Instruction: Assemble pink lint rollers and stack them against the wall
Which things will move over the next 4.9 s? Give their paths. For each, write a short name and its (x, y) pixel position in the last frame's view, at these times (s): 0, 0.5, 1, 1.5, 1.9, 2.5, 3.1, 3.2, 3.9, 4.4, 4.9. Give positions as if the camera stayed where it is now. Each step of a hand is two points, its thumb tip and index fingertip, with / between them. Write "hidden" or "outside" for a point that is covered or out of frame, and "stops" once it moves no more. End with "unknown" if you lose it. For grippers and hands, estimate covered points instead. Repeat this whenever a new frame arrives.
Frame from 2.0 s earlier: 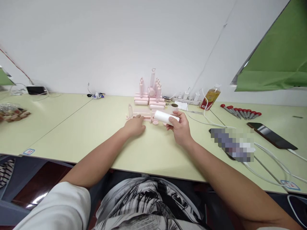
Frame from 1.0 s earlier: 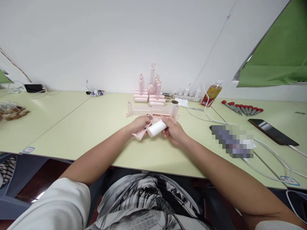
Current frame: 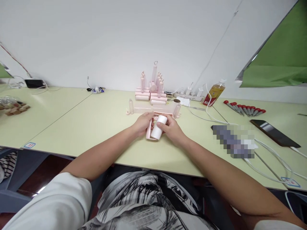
white adhesive roll: (159, 127) (160, 125) (157, 126) (158, 127) (160, 125) (158, 126) (158, 127) (157, 128) (160, 124) (158, 127) (177, 115)
pink roller frame: (150, 130) (153, 131) (154, 136) (155, 136) (156, 133) (156, 134) (156, 134) (156, 135) (157, 129) (157, 133) (170, 115)
translucent pink handle: (131, 107) (131, 107) (131, 107) (131, 107) (131, 107) (131, 107) (131, 107) (131, 107) (131, 107) (129, 103) (155, 115)
left hand: (155, 113)/(154, 116) (159, 115)/(159, 114) (149, 128)/(155, 123) (148, 128)/(154, 129) (159, 129)/(162, 116) (161, 129)/(156, 121) (135, 105)/(127, 98) (135, 105)/(127, 98) (144, 117)/(149, 108) (131, 105)/(128, 102) (156, 119)/(157, 114)
right hand: (156, 123)/(158, 117) (155, 131)/(163, 110) (158, 136)/(152, 116) (159, 136)/(150, 119) (157, 129)/(157, 110) (158, 129)/(155, 111) (156, 129)/(154, 115) (155, 130)/(153, 117) (160, 130)/(158, 118) (159, 132)/(156, 120) (172, 116)/(170, 106)

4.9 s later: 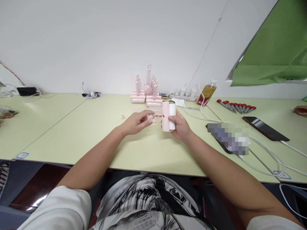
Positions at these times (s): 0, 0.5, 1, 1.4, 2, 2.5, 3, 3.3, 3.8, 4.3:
white adhesive roll: (172, 116) (171, 117) (169, 120) (166, 121) (167, 121) (165, 123) (162, 121) (161, 120) hidden hidden
pink roller frame: (166, 116) (165, 118) (162, 122) (160, 122) (161, 122) (159, 125) (157, 124) (159, 124) (165, 129) (171, 137)
translucent pink handle: (147, 118) (153, 122) (151, 123) (149, 122) (151, 122) (149, 125) (146, 125) (149, 127) (155, 125) (159, 127)
pink handle cap with loop: (123, 117) (123, 117) (123, 117) (123, 117) (123, 117) (123, 117) (123, 117) (123, 117) (135, 120) (148, 123)
left hand: (152, 122)/(153, 116) (155, 124)/(159, 123) (155, 123)/(153, 125) (154, 123)/(149, 127) (154, 122)/(150, 127) (154, 125)/(150, 128) (150, 126)/(149, 127) (153, 129)/(153, 123) (126, 117)/(122, 117) (153, 125)/(148, 124)
right hand: (167, 117)/(165, 108) (167, 118)/(165, 109) (163, 121)/(164, 112) (162, 122)/(163, 113) (163, 121)/(162, 114) (160, 123)/(162, 116) (158, 120)/(162, 109) (152, 134)/(152, 124) (156, 129)/(160, 131) (158, 132)/(161, 134)

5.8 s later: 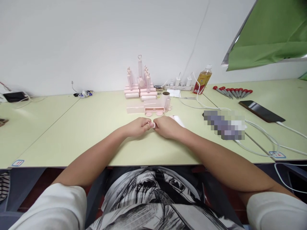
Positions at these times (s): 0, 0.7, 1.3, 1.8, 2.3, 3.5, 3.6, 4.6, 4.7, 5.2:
white adhesive roll: (178, 121) (164, 116) (150, 111) (149, 108) (146, 111) (132, 100) stops
pink roller frame: (173, 121) (158, 131) (156, 109) (155, 107) (150, 111) (131, 97) stops
translucent pink handle: (158, 125) (160, 117) (169, 104) (168, 103) (161, 107) (131, 88) stops
pink handle cap with loop: (152, 125) (160, 109) (188, 97) (188, 98) (174, 102) (129, 79) (129, 79) stops
translucent roller cover: (136, 110) (135, 109) (141, 113) (141, 111) (144, 111) (132, 101) stops
white adhesive roll: (166, 99) (166, 99) (166, 99) (166, 99) (166, 99) (166, 99) (166, 99) (166, 99) (166, 99) (174, 98)
round pink end plug: (159, 114) (159, 114) (159, 114) (159, 114) (159, 114) (159, 114) (159, 114) (159, 113) (160, 114) (153, 112)
left hand: (155, 126)/(146, 131) (133, 111)/(131, 104) (142, 112)/(146, 111) (142, 111)/(146, 109) (147, 113)/(148, 107) (129, 102)/(126, 95) (129, 101)/(125, 95) (160, 118)/(157, 117) (160, 118)/(157, 118) (156, 128)/(155, 131)
right hand: (154, 127)/(156, 129) (151, 118)/(154, 119) (172, 95)/(169, 103) (172, 95)/(169, 102) (160, 103)/(158, 105) (152, 117)/(150, 114) (162, 106)/(160, 104) (169, 95)/(164, 93) (171, 94)/(164, 94) (174, 96)/(173, 98)

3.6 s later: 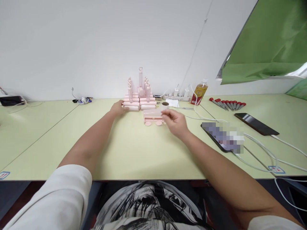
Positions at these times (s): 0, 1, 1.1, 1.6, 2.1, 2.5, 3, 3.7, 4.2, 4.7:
white adhesive roll: (165, 107) (165, 107) (167, 110) (175, 109) (168, 119) (157, 132) (159, 132) (160, 132) (164, 127) (161, 128)
round pink end plug: (159, 123) (159, 123) (160, 123) (153, 122) (144, 120) (142, 123) (152, 126) (155, 122) hidden hidden
round pink end plug: (148, 123) (148, 123) (148, 123) (148, 123) (148, 123) (148, 123) (148, 123) (148, 123) (149, 128) (149, 132)
left hand: (129, 109)/(125, 103) (159, 127)/(157, 126) (160, 128)/(157, 127) (155, 138)/(155, 141) (144, 114)/(145, 114) (150, 117)/(144, 120) (154, 124)/(151, 123) (144, 117)/(144, 107) (146, 129)/(152, 123) (152, 135)/(148, 133)
right hand: (163, 116)/(160, 114) (169, 106)/(164, 103) (171, 104)/(164, 104) (173, 106)/(172, 108) unknown

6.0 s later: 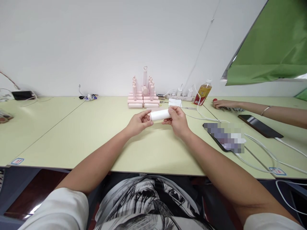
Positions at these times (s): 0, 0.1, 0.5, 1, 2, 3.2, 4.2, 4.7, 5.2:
white adhesive roll: (160, 115) (161, 114) (167, 112) (148, 121) (122, 105) (142, 113) (136, 111) (133, 110) (134, 111)
round pink end plug: hidden hidden hidden hidden (116, 144) (152, 116) (143, 112) (140, 114) hidden
round pink end plug: (150, 116) (151, 116) (157, 113) hidden hidden hidden hidden hidden hidden
pink roller frame: (155, 117) (155, 117) (155, 117) (155, 117) (155, 117) (155, 117) (155, 117) (156, 117) (151, 123)
left hand: (153, 123)/(151, 110) (153, 123)/(149, 107) (160, 133)/(153, 110) (153, 118)/(145, 105) (117, 97)/(119, 100) (142, 105)/(142, 110) (134, 104)/(138, 108) (133, 107)/(130, 105) (137, 109)/(130, 101)
right hand: (168, 107)/(169, 110) (169, 107)/(170, 109) (172, 105)/(174, 108) (150, 128)/(146, 124) (116, 146)/(117, 147) (152, 114)/(150, 109) (143, 124)/(141, 114) (161, 123)/(160, 120) (162, 124)/(159, 123)

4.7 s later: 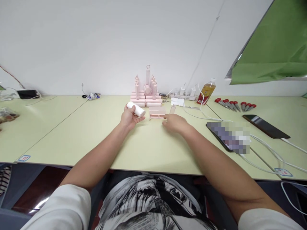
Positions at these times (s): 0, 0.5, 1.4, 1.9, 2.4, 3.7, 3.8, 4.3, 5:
white adhesive roll: (136, 109) (136, 110) (151, 126) (147, 123) (149, 122) (146, 118) (144, 117) (141, 118) hidden
pink roller frame: (158, 116) (153, 123) (157, 134) (151, 129) (152, 127) (148, 122) (146, 122) (143, 124) hidden
translucent pink handle: (172, 111) (172, 111) (172, 111) (172, 111) (172, 111) (172, 111) (172, 111) (171, 111) (145, 113)
left hand: (136, 106)/(132, 104) (139, 108)/(132, 100) (155, 125)/(153, 118) (150, 124)/(152, 111) (152, 126)/(157, 114) (151, 123)/(148, 113) (150, 121)/(145, 112) (146, 118)/(141, 114) (151, 113)/(148, 115)
right hand: (163, 122)/(162, 119) (164, 124)/(161, 122) (158, 121)/(158, 123) (154, 122)/(154, 121) (153, 114)/(151, 121) (155, 115)/(157, 111) (166, 108)/(169, 104) (168, 115)/(169, 116) (153, 119)/(150, 116)

